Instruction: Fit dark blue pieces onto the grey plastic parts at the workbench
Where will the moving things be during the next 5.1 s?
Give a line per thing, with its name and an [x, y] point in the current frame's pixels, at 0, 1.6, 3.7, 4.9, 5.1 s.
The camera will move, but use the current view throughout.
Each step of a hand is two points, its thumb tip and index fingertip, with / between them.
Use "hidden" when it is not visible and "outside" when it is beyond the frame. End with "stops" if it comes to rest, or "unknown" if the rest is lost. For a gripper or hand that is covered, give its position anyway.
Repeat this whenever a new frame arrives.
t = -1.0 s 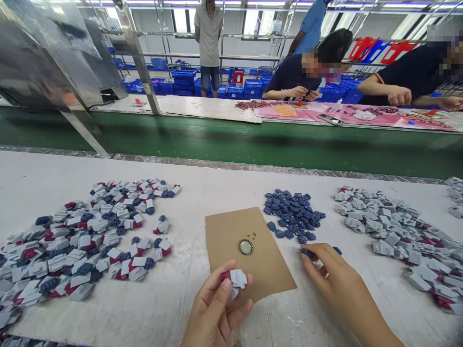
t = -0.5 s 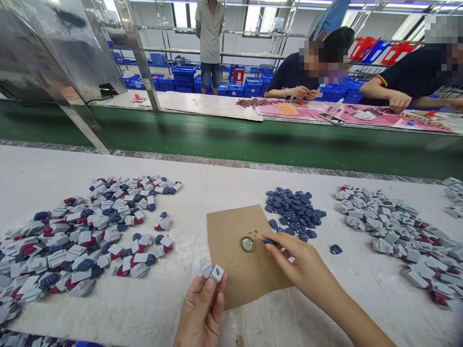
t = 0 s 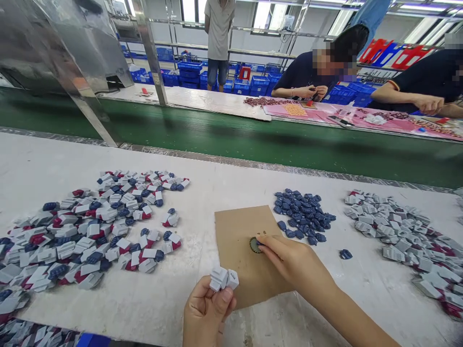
grey and maroon plastic part: [224, 280] [235, 302] hidden hidden hidden
dark blue plastic piece: [258, 243] [249, 289] hidden hidden hidden
grey and maroon plastic part: hidden hidden [338, 309] [223, 290] [222, 277]
dark blue plastic piece: [346, 254] [346, 254] [346, 254] [267, 244] [257, 245]
left hand: [236, 286]/[223, 275] [250, 303]/[234, 294] unknown
right hand: [266, 245]/[256, 242] [257, 295]/[245, 294] [350, 317]/[348, 295] [273, 249]/[263, 241] [264, 247]/[254, 245]

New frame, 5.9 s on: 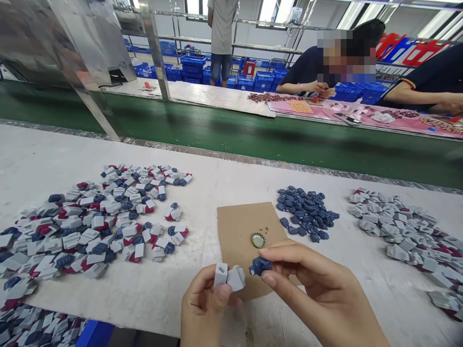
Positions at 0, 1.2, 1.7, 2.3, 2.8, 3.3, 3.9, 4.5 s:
grey and maroon plastic part: [229, 277] [230, 292] [237, 298] [245, 305] [285, 315] [285, 319] [211, 269] [215, 255]
dark blue plastic piece: [260, 266] [269, 272] [266, 285] [262, 288] [317, 312] [311, 313] [234, 256] [236, 247]
left hand: [232, 279]/[229, 271] [241, 289]/[221, 272] unknown
right hand: [264, 270]/[259, 258] [272, 281]/[266, 269] [274, 297]/[262, 286] [271, 301]/[261, 298] [269, 216]/[247, 220] [259, 227]/[250, 264] [310, 217]/[312, 204] [312, 221]/[316, 206]

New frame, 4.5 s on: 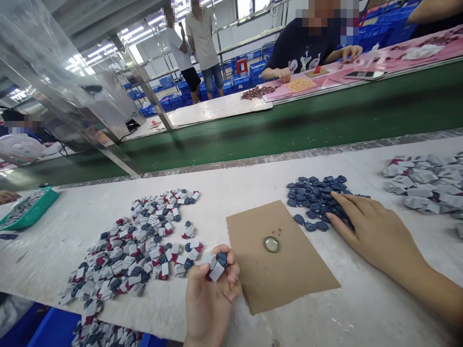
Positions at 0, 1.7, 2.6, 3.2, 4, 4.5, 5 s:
grey and maroon plastic part: [214, 267] [255, 307] [231, 270] hidden hidden hidden hidden
dark blue plastic piece: [223, 258] [272, 318] [242, 261] hidden hidden hidden hidden
grey and maroon plastic part: hidden hidden hidden hidden outside [409, 317] [271, 289]
left hand: [210, 260]/[223, 252] [237, 274]/[265, 309] [219, 255]/[237, 251] [184, 245]/[170, 231] unknown
right hand: [330, 213]/[333, 194] [264, 225]/[234, 264] [316, 217]/[313, 206] [352, 215]/[342, 200] outside [417, 334]/[405, 296] [361, 227]/[356, 211]

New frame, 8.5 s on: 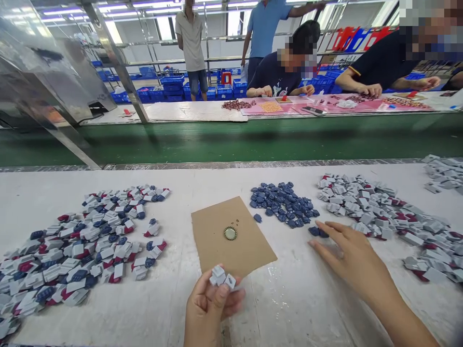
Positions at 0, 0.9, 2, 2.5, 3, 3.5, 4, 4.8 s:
grey and maroon plastic part: [222, 279] [208, 275] [201, 273] [201, 274] [202, 277] [202, 279] [211, 283] [146, 287]
dark blue plastic piece: [315, 231] [314, 225] [232, 232] [229, 232] [210, 262] [210, 270] [224, 276] [160, 272]
left hand: [229, 279]/[223, 268] [213, 277]/[214, 267] [205, 275]/[207, 268] [207, 277]/[207, 270] [211, 277]/[207, 270] [211, 277]/[207, 270] [219, 282]/[218, 275] [170, 280]/[162, 279]
right hand: [316, 240]/[315, 224] [313, 230]/[308, 221] [240, 234]/[229, 230] [234, 235]/[225, 229] [219, 265]/[202, 258] [216, 268]/[205, 275] [211, 224]/[197, 233] [264, 207]/[239, 221]

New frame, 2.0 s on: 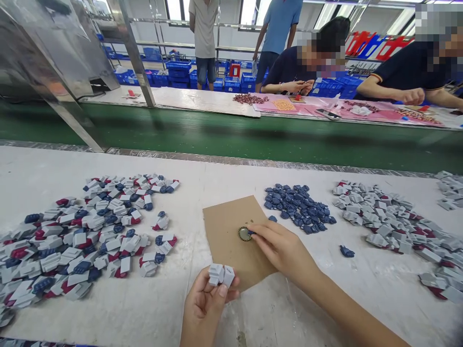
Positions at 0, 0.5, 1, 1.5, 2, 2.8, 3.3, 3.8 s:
grey and maroon plastic part: [221, 276] [221, 277] [223, 280] [222, 282] [232, 288] [163, 289] [150, 290] [192, 298]
dark blue plastic piece: [250, 232] [249, 233] [235, 265] [231, 272] [247, 281] [178, 273] [168, 277] [213, 297]
left hand: [228, 280]/[226, 270] [230, 282]/[227, 273] [235, 282]/[227, 272] [233, 281]/[226, 272] [242, 287]/[239, 279] [191, 283]/[180, 281] [166, 280]/[162, 251] [206, 305]/[206, 284]
right hand: [259, 235]/[247, 231] [257, 237]/[246, 229] [244, 270]/[226, 261] [239, 272]/[227, 278] [231, 223]/[214, 231] [302, 212]/[264, 222] unknown

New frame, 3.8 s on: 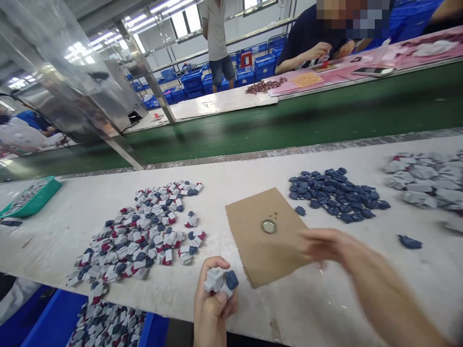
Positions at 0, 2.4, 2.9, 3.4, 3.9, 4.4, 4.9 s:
dark blue plastic piece: [409, 242] [409, 242] [409, 242] [420, 241] [344, 233] [356, 240] [325, 230]
grey and maroon plastic part: hidden outside [356, 289] [266, 268] [253, 269] [241, 266] [245, 255]
right hand: [310, 228]/[286, 232] outside [391, 309]/[370, 262] [405, 238]/[401, 236] [343, 239]/[336, 233] [353, 241]/[345, 236] [321, 234]/[317, 227]

